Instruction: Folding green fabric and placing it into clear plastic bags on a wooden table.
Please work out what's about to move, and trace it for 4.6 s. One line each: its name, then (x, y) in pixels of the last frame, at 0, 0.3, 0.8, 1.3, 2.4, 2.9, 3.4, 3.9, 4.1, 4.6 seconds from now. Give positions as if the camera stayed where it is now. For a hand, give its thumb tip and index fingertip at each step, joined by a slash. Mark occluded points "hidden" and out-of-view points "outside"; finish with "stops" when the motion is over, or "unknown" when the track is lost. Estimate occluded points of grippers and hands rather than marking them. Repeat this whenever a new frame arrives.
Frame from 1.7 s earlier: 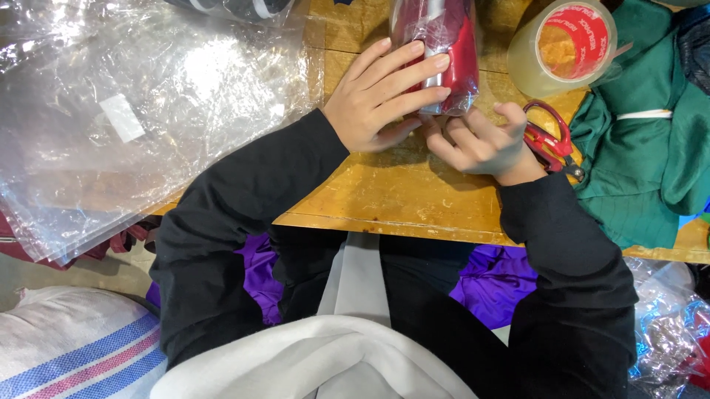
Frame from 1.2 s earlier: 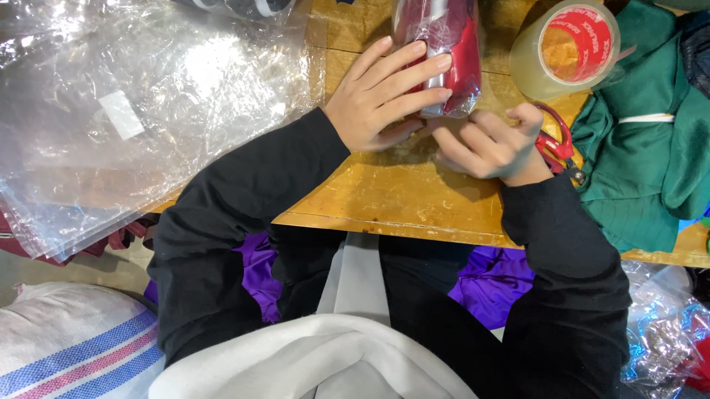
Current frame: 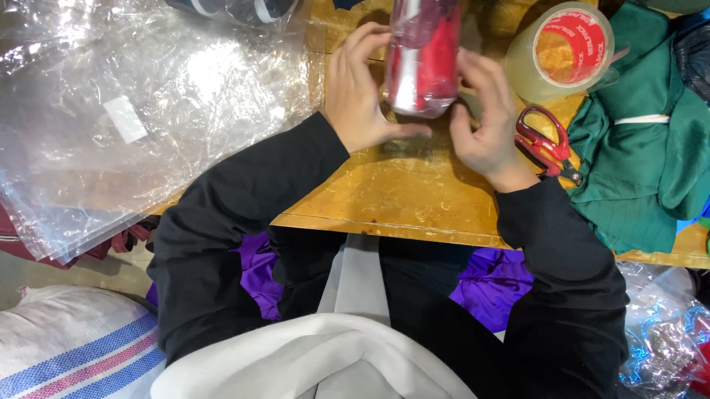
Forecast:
plastic-wrapped red and maroon fabric bundle: (425, 51) (434, 53) (452, 57) (441, 68) stops
left hand: (433, 136)/(386, 37) (418, 114)/(404, 28) (374, 72)/(354, 11) (401, 98)/(396, 35) (443, 125)/(459, 124) (442, 147)/(466, 144) (425, 144)/(457, 141) (433, 137)/(450, 141) (430, 144)/(449, 138) (438, 145)/(438, 147)
right hand: (457, 102)/(456, 59) (473, 93)/(487, 60) (457, 97)/(523, 46) (417, 157)/(475, 99) (448, 138)/(445, 141) (449, 154)/(456, 153) (445, 143)/(437, 156) (447, 144)/(444, 156) (449, 147)/(452, 149) (443, 145)/(438, 155)

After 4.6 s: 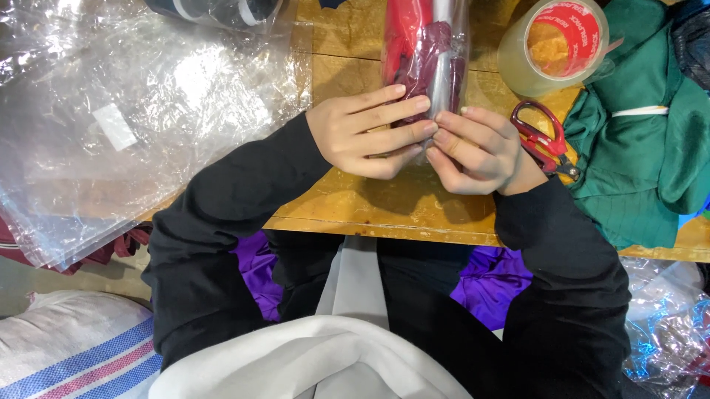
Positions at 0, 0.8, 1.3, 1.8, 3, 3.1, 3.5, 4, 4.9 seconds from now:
roll of clear tape with red core: (554, 45) (554, 45) (554, 45) (554, 46) (550, 39) (550, 38) (546, 35) (538, 33) (538, 33)
strip of clear tape: hidden hidden (611, 49) (607, 53) (591, 37) (590, 34) (584, 34) (533, 69) (421, 147)
left hand: (425, 146)/(426, 148) (440, 134)/(448, 110) (422, 127)/(436, 116) (418, 130)/(429, 118) (418, 130)/(433, 121) (417, 130)/(433, 119) (419, 128)/(434, 119) (426, 131)/(439, 114) (409, 139)/(439, 116)
right hand: (433, 145)/(427, 155) (448, 137)/(441, 139) (603, 75)/(612, 55) (618, 52)/(606, 24) (596, 30)/(599, 29) (594, 26)/(595, 30) (590, 28)/(602, 36) (705, 73)/(693, 76) (419, 149)/(431, 153)

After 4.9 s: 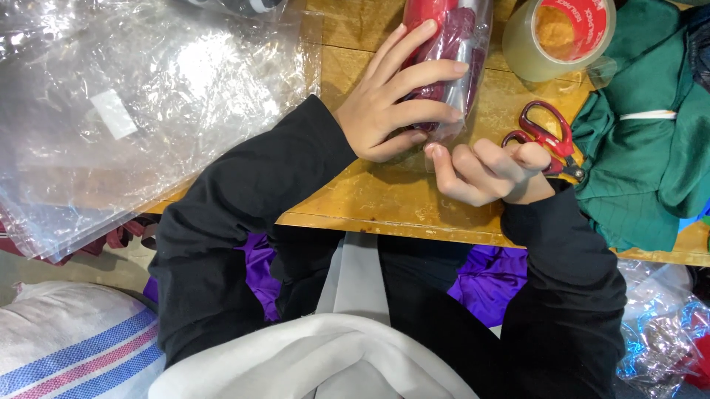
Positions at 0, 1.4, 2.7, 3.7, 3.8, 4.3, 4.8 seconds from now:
left hand: (424, 137)/(455, 115) (427, 135)/(456, 116) (427, 133)/(463, 109) (430, 134)/(465, 108) (432, 132)/(465, 109) (438, 127)/(467, 105) (441, 126)/(466, 109)
right hand: (433, 148)/(445, 152) (446, 141)/(447, 151) (454, 133)/(442, 140) (446, 141)/(440, 149) (445, 142)/(439, 150) (444, 154)/(446, 157) (445, 150)/(439, 152)

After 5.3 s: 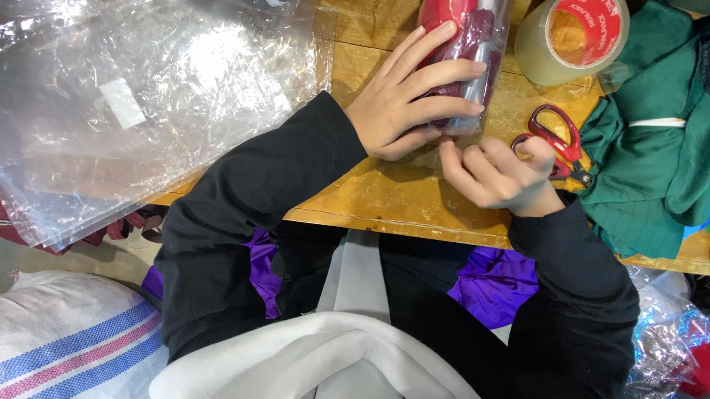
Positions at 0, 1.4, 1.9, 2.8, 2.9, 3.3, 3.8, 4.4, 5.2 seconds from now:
plastic-wrapped red and maroon fabric bundle: (461, 58) (458, 56) (459, 54) (412, 41) (408, 39) (433, 69) (452, 80) stops
left hand: (448, 126)/(476, 107) (438, 141)/(471, 106) (464, 122)/(474, 102) (403, 99)/(348, 11) (407, 75)/(345, 11) (378, 93)/(384, 18) (412, 115)/(410, 49) stops
right hand: (462, 145)/(449, 147) (461, 186)/(455, 153) (459, 190)/(452, 158) (460, 124)/(458, 88) (469, 112)/(489, 63) (466, 114)/(542, 44) (480, 125)/(503, 96) (472, 131)/(487, 98) (470, 134)/(492, 109)

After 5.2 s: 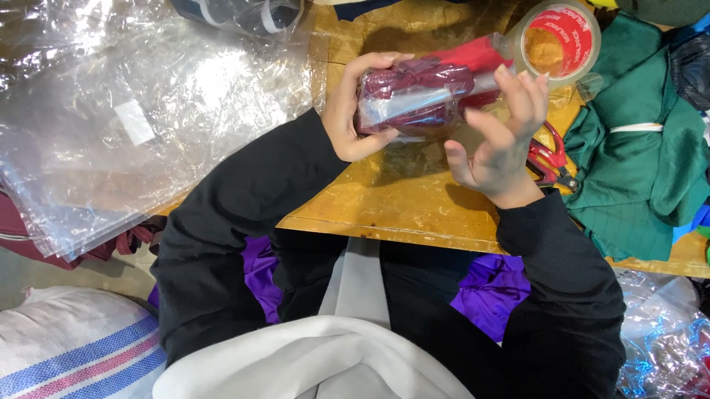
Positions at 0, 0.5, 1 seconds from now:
plastic-wrapped red and maroon fabric bundle: (430, 90) (433, 83) (426, 68)
left hand: (398, 125)/(391, 63) (394, 122)/(387, 58) (400, 102)/(365, 12)
right hand: (453, 141)/(472, 117) (472, 135)/(491, 111) (453, 113)/(532, 51)

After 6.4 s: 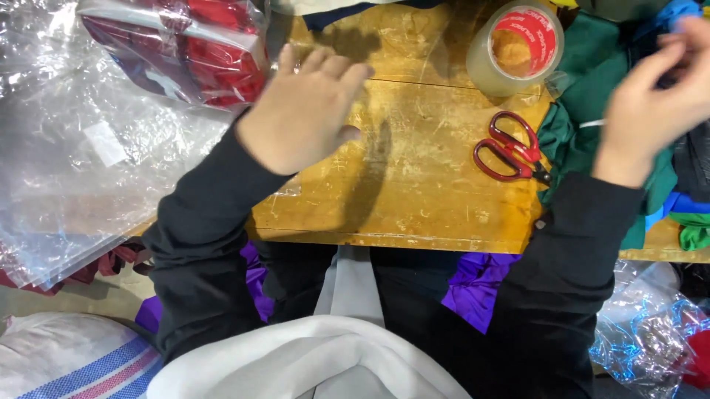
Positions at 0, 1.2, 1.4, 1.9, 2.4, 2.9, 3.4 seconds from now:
clear plastic bag: (139, 150) (139, 150) (145, 160) (147, 155) (153, 153) (194, 149) (324, 136)
left hand: (357, 132)/(367, 74) (292, 76)/(294, 39) (322, 106)/(307, 55) (267, 59)/(274, 48) (283, 61)/(289, 56) (306, 90)/(282, 50) (307, 95)/(285, 53)
right hand: (666, 45)/(649, 27) (306, 122)/(308, 120) (306, 131)/(310, 121) (290, 142)/(308, 135) (307, 126)/(306, 131) (352, 135)/(357, 139) (469, 155)/(460, 151)

